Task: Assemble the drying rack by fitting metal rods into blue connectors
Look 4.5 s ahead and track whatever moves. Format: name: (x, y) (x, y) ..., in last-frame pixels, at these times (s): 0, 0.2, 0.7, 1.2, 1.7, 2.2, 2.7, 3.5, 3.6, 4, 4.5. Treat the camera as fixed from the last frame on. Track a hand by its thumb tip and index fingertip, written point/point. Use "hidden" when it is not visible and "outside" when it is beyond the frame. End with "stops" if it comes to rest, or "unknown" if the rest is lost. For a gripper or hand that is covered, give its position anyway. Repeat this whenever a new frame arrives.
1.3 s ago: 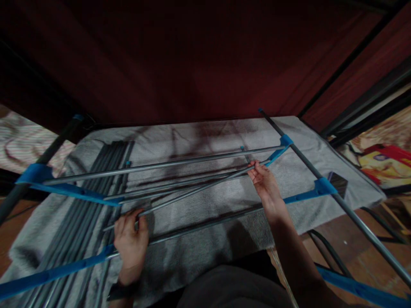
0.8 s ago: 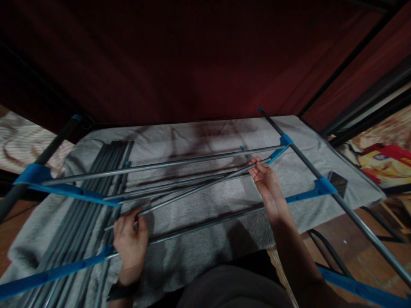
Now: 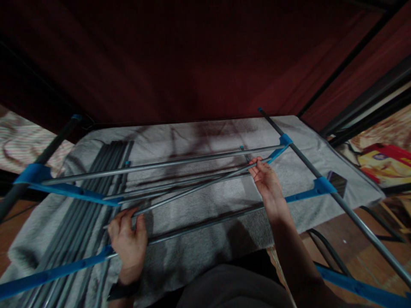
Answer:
gray metal rod: (193, 190) (193, 190) (193, 189) (193, 189) (193, 196) stops
left hand: (142, 216)/(139, 209) (142, 216)/(137, 209) (141, 215)/(137, 209) (140, 215)/(138, 210) (138, 217)/(138, 212) (142, 219)/(146, 212) (144, 218)/(147, 211) (143, 218)/(144, 213) (143, 218)/(144, 213) (145, 217)/(146, 211) (146, 217)/(148, 210)
right hand: (258, 162)/(261, 161) (258, 162)/(260, 161) (258, 163)/(260, 160) (257, 163)/(259, 162) (251, 178)/(254, 178) (247, 186)/(251, 185) stops

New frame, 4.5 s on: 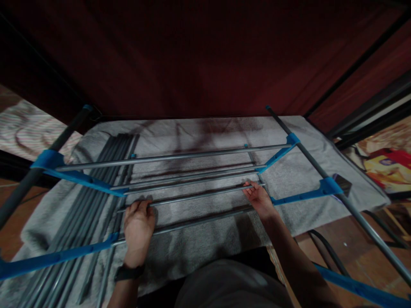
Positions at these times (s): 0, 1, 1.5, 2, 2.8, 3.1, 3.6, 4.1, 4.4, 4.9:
left hand: (151, 208)/(152, 202) (151, 206)/(153, 202) (150, 208)/(152, 203) (149, 209)/(152, 203) (151, 208)/(154, 202) (152, 208)/(154, 201) (149, 207)/(149, 200) (143, 211)/(143, 204) stops
right hand: (249, 184)/(252, 182) (249, 183)/(251, 182) (248, 183)/(251, 182) (248, 183)/(250, 182) (251, 184)/(253, 183) (252, 184)/(253, 182) (257, 181)/(258, 181) (259, 175)/(260, 179) (260, 173)/(262, 177) (259, 167)/(261, 169)

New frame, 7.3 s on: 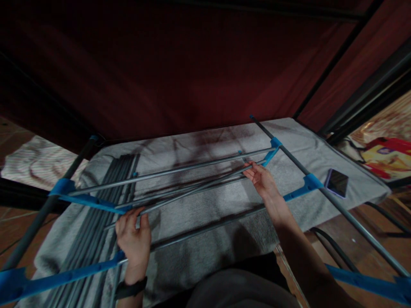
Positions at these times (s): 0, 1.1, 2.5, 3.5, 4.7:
gray metal rod: (194, 191) (197, 184) (201, 179) (197, 179) (197, 179)
left hand: (145, 214)/(144, 209) (142, 207)/(144, 202) (137, 203)/(141, 193) (135, 199)/(140, 189) (136, 200)/(141, 189)
right hand: (252, 164)/(253, 165) (263, 170)/(270, 159) (262, 172)/(269, 160) stops

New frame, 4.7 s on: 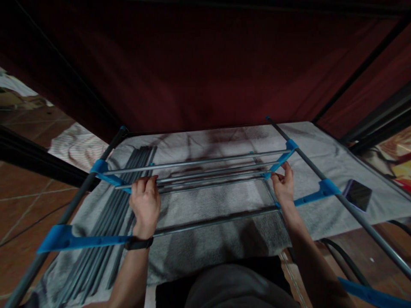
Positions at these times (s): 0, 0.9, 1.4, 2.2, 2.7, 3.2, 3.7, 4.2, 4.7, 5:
gray metal rod: (209, 174) (202, 176) (205, 175) (207, 173) (199, 176) (192, 178) (192, 177) (194, 176) (197, 175) (199, 174)
left hand: (154, 185)/(158, 177) (154, 186)/(159, 177) (125, 194)/(110, 191) (96, 177)/(125, 179) (97, 177)/(126, 181) (101, 175)/(119, 181) (97, 174)/(117, 181) (95, 176)/(120, 180) unknown
right hand: (272, 174)/(282, 161) (223, 178)/(212, 169) (223, 176)/(213, 170) (224, 177)/(214, 170) (172, 186)/(163, 180) (132, 188)/(127, 186) (128, 189)/(128, 187) (131, 187)/(127, 185) (128, 186)/(127, 180) (129, 188)/(130, 186)

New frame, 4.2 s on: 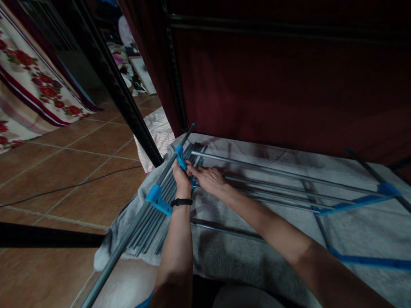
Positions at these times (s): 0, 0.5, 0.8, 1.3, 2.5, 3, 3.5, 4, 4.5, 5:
gray metal rod: (260, 183) (263, 183) (264, 182) (264, 182) (272, 184) stops
right hand: (198, 173)/(192, 170) (195, 172)/(192, 166) (195, 173)/(193, 172) (196, 173)/(192, 169) (231, 170)/(224, 165) (230, 169)/(224, 164) (230, 169)/(224, 166) (229, 168)/(223, 165) (235, 199)/(224, 189) (237, 194)/(234, 191)

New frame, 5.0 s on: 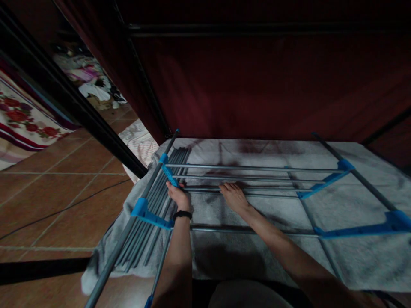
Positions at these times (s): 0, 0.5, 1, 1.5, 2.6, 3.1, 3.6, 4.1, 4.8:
right hand: (223, 192)/(220, 190) (222, 192)/(219, 191) (222, 191)/(219, 189) (222, 190)/(219, 189) (223, 199)/(217, 191) (223, 196)/(217, 191) (222, 196)/(217, 192) (243, 200)/(237, 193) (297, 204)/(306, 195)

